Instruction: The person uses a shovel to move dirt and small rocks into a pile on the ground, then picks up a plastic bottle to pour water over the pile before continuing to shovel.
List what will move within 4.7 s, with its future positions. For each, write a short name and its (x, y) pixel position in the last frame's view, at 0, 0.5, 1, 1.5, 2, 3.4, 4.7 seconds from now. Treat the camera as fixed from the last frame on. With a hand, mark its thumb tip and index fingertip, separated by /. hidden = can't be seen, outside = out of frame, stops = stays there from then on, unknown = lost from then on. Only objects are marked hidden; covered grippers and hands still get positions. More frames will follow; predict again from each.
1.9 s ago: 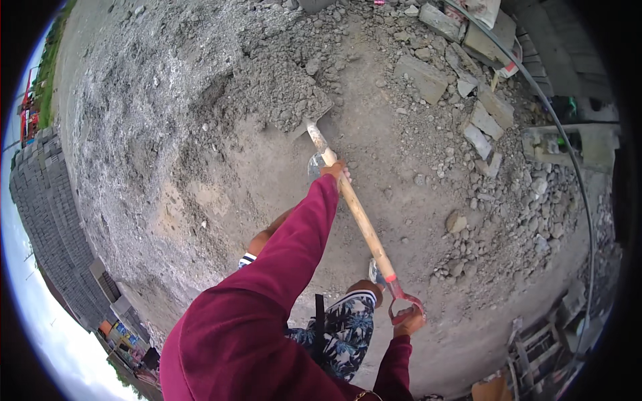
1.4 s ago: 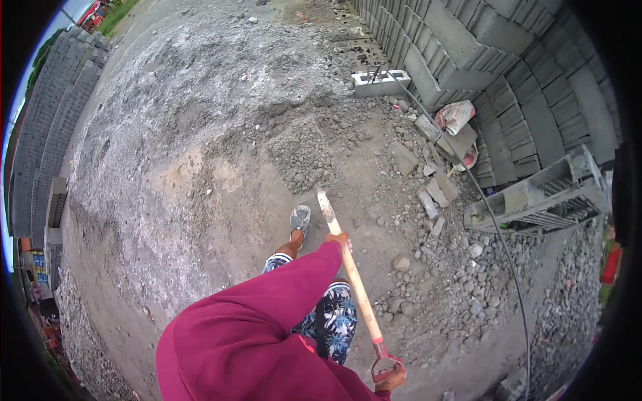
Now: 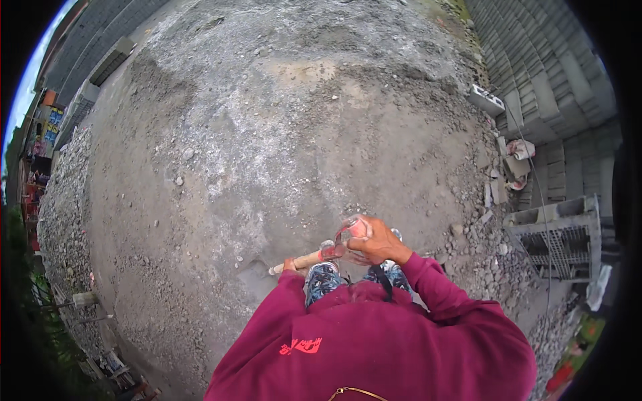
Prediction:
wooden-shafted shovel with red grip: (309, 260) (451, 197) (479, 165) (487, 135) (465, 151) (472, 196) (358, 227)
left hand: (295, 256)/(299, 256) (448, 209)/(445, 213) (472, 180)/(468, 183) (483, 154)/(479, 156) (473, 166)/(467, 172) (470, 184)/(468, 187) (337, 220)/(341, 223)
right hand: (354, 247)/(355, 233) (473, 272)/(470, 268) (495, 202)/(493, 203) (504, 166)/(503, 166) (479, 207)/(477, 208) (499, 285)/(497, 283) (425, 206)/(424, 195)

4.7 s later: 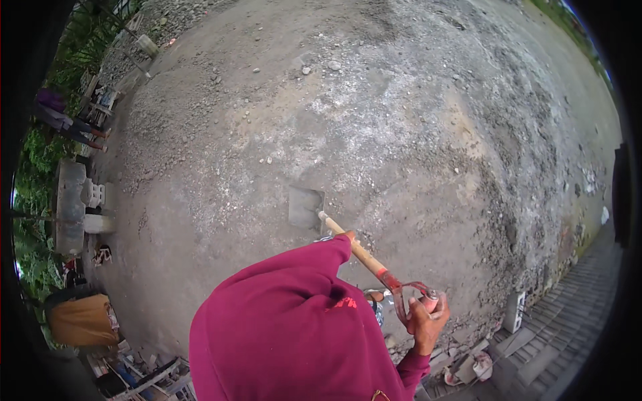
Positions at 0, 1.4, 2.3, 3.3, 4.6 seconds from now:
wooden-shafted shovel with red grip: (361, 254) (475, 320) (473, 329) (503, 298) (468, 299)
left hand: (354, 231)/(354, 236) (476, 316)/(473, 313) (465, 333)/(461, 330) (487, 308)/(484, 308) (480, 290)/(477, 290)
right hand: (416, 304)/(424, 297) (451, 354)/(449, 354) (424, 377)/(421, 375) (488, 333)/(487, 330) (413, 364)/(413, 362)

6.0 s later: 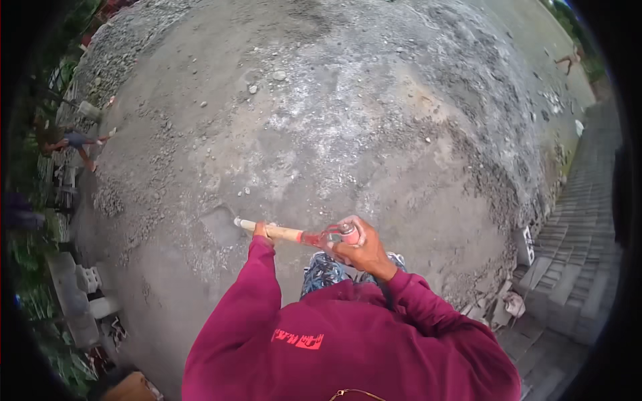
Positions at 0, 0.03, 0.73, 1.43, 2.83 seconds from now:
wooden-shafted shovel with red grip: (284, 234) (282, 232) (462, 242) (480, 223) (452, 209)
left hand: (248, 210)/(252, 213) (261, 215)/(264, 218) (450, 251)/(445, 251) (468, 234)/(464, 235) (460, 211)/(453, 210)
right hand: (329, 251)/(333, 229) (343, 245)/(347, 227) (464, 307)/(461, 308) (481, 262)/(480, 263) (442, 257)/(440, 256)

